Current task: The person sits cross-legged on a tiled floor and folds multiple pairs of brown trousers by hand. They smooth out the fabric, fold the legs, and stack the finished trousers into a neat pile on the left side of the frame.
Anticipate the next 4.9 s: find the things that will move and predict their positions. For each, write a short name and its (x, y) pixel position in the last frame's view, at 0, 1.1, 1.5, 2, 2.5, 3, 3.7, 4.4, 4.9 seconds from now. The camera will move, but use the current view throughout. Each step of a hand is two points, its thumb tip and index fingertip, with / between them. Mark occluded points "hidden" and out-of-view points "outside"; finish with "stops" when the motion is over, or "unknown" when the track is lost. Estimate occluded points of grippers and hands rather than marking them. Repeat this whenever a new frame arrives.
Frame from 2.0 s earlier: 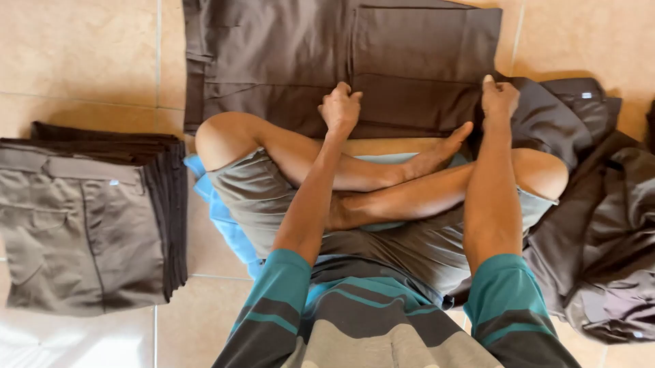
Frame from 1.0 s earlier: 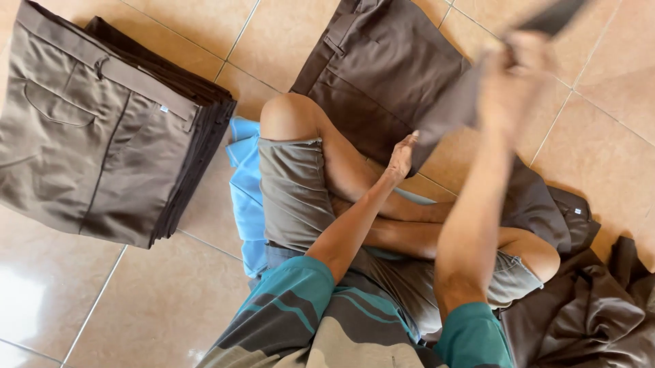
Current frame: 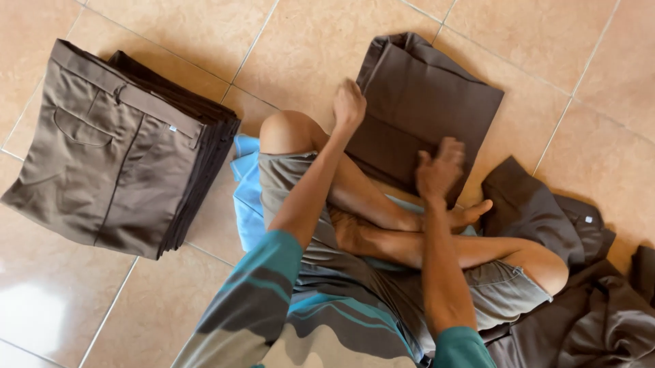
brown trousers: (425, 112) (423, 115) (415, 119) (427, 114) (419, 95) (419, 107) (430, 106) (428, 107) (412, 109)
left hand: (361, 92)/(355, 85) (384, 122)/(379, 106) (364, 120)/(347, 106) (412, 101)/(444, 86) (412, 162)/(421, 153) (372, 157)/(366, 146) (354, 130)/(347, 123) (362, 79)/(366, 64) (342, 120)/(337, 101)
right hand: (429, 153)/(457, 141) (413, 154)/(438, 142) (422, 157)/(443, 146) (486, 113)/(452, 112) (453, 156)/(442, 160) (411, 157)/(420, 164) (459, 177)/(470, 176) (410, 172)/(419, 149) (445, 164)/(457, 160)

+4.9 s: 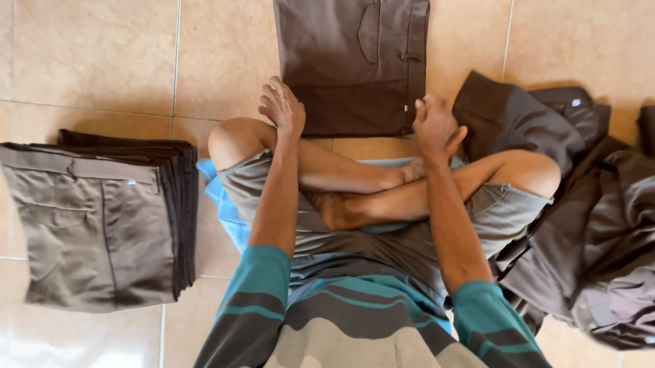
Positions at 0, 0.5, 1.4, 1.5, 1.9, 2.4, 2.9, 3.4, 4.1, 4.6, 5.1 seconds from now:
brown trousers: (353, 63) (349, 72) (352, 81) (352, 83) (358, 79) (354, 82) (348, 92) (345, 100) (343, 110) (350, 106) (358, 88)
left hand: (292, 104)/(278, 87) (313, 122)/(296, 95) (304, 109)/(294, 96) (305, 113)/(296, 98) (302, 122)/(294, 98) (307, 99)/(293, 74) (303, 108)/(288, 86) (303, 111)/(287, 84) (285, 106)/(272, 98) (298, 101)/(280, 87) (301, 97)/(284, 91)
right hand: (408, 105)/(419, 96) (411, 97)/(424, 101) (404, 114)/(413, 113) (404, 110)/(419, 104) (413, 113)/(422, 113) (381, 115)/(398, 94) (407, 102)/(416, 106) (398, 99)/(416, 83) (406, 95)/(424, 90) (400, 94)/(422, 79) (395, 98)/(420, 92)

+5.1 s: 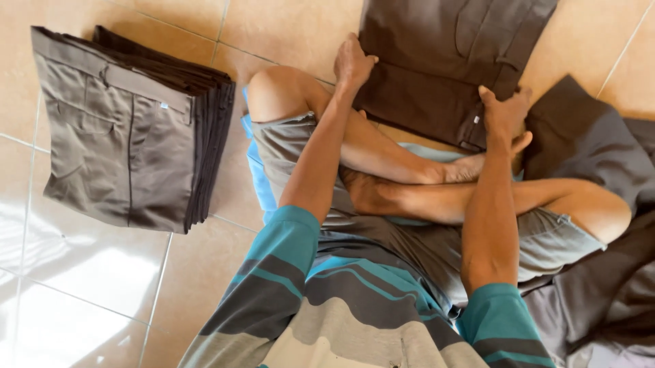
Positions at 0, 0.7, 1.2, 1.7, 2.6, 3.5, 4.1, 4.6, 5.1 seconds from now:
brown trousers: (445, 63) (429, 55) (255, 63) (52, 164) (121, 150) stops
left hand: (375, 56)/(358, 43) (355, 53)/(346, 31) (160, 130)/(129, 118) (26, 236)/(15, 257) (134, 205)/(103, 231) (641, 148)/outside outside (593, 307)/(625, 289) (617, 283)/(638, 280)
right hand: (485, 87)/(515, 87) (506, 43)/(509, 38) outside (49, 21)/(88, 33) (197, 119)/(174, 88) outside (608, 328)/outside (552, 320)/(557, 325) (596, 299)/(621, 296)

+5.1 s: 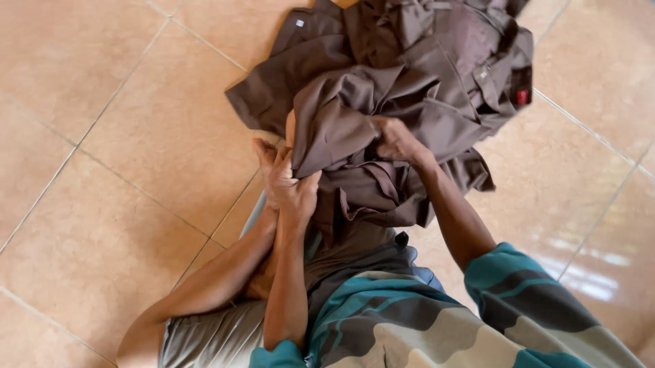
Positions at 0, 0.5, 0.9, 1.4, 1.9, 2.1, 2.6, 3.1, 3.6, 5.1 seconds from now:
brown trousers: (374, 128) (153, 164) (158, 181) (169, 174) (156, 200) (138, 229) (150, 193) (160, 189) (149, 202) hidden
left hand: (321, 164)/(315, 153) (87, 255)/(33, 264) (154, 261)/(126, 285) (213, 221)/(164, 236) (169, 249)/(150, 245) (140, 260)/(84, 292) (183, 211)/(176, 193) (252, 217)/(214, 217) (158, 258)/(160, 252) unknown
right hand: (378, 141)/(379, 120) (217, 122)/(187, 73) (199, 175)/(173, 137) (229, 139)/(220, 109) (196, 228)/(187, 222) (187, 242)/(168, 225) (224, 252)/(215, 223) (199, 208)/(183, 190) (176, 172)/(170, 166) (234, 115)/(225, 91)

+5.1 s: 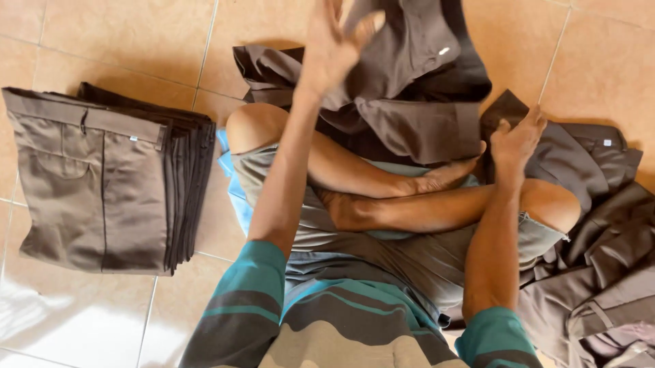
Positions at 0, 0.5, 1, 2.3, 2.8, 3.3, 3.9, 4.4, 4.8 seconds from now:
brown trousers: hidden (370, 85) (369, 98) (367, 106) (370, 105) (362, 102) (351, 102) (386, 103) (393, 93)
right hand: (505, 118)/(534, 103) (387, 148)/(404, 137) (420, 115)/(420, 128) (426, 111)/(434, 108) (424, 147)/(417, 136) (408, 146)/(397, 136) (415, 191)/(420, 146) (461, 120)/(483, 147) (443, 134)/(454, 136)

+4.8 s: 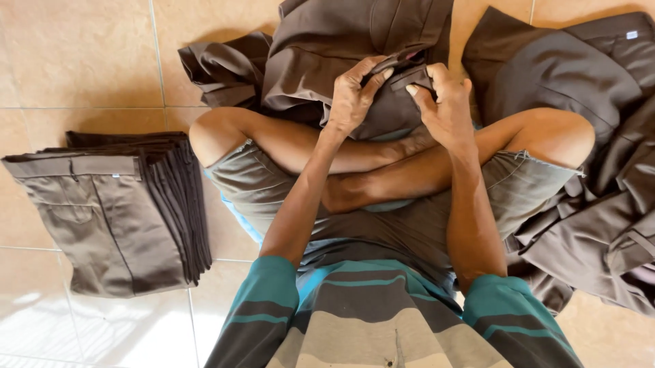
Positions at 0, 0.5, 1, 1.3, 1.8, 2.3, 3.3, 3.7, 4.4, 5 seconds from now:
brown trousers: (343, 56) (341, 55) (335, 63) (320, 62) (307, 54) (346, 39) (351, 18) (358, 42) stops
left hand: (389, 71)/(391, 58) (390, 70)/(403, 56) (399, 92)/(398, 74) (383, 85)/(375, 78) outside (220, 26)/(231, 42) (176, 53)/(182, 57) (191, 61)/(193, 65) (188, 64)/(189, 79) (184, 59)/(183, 71)
right hand: (411, 86)/(424, 85) (415, 89)/(409, 83) (407, 78)/(405, 72) (392, 78)/(393, 70) (292, 111)/(302, 100) (486, 73)/(455, 49) (519, 21)/outside (457, 64)/(461, 49) (437, 50)/(427, 49) (452, 49)/(439, 45)

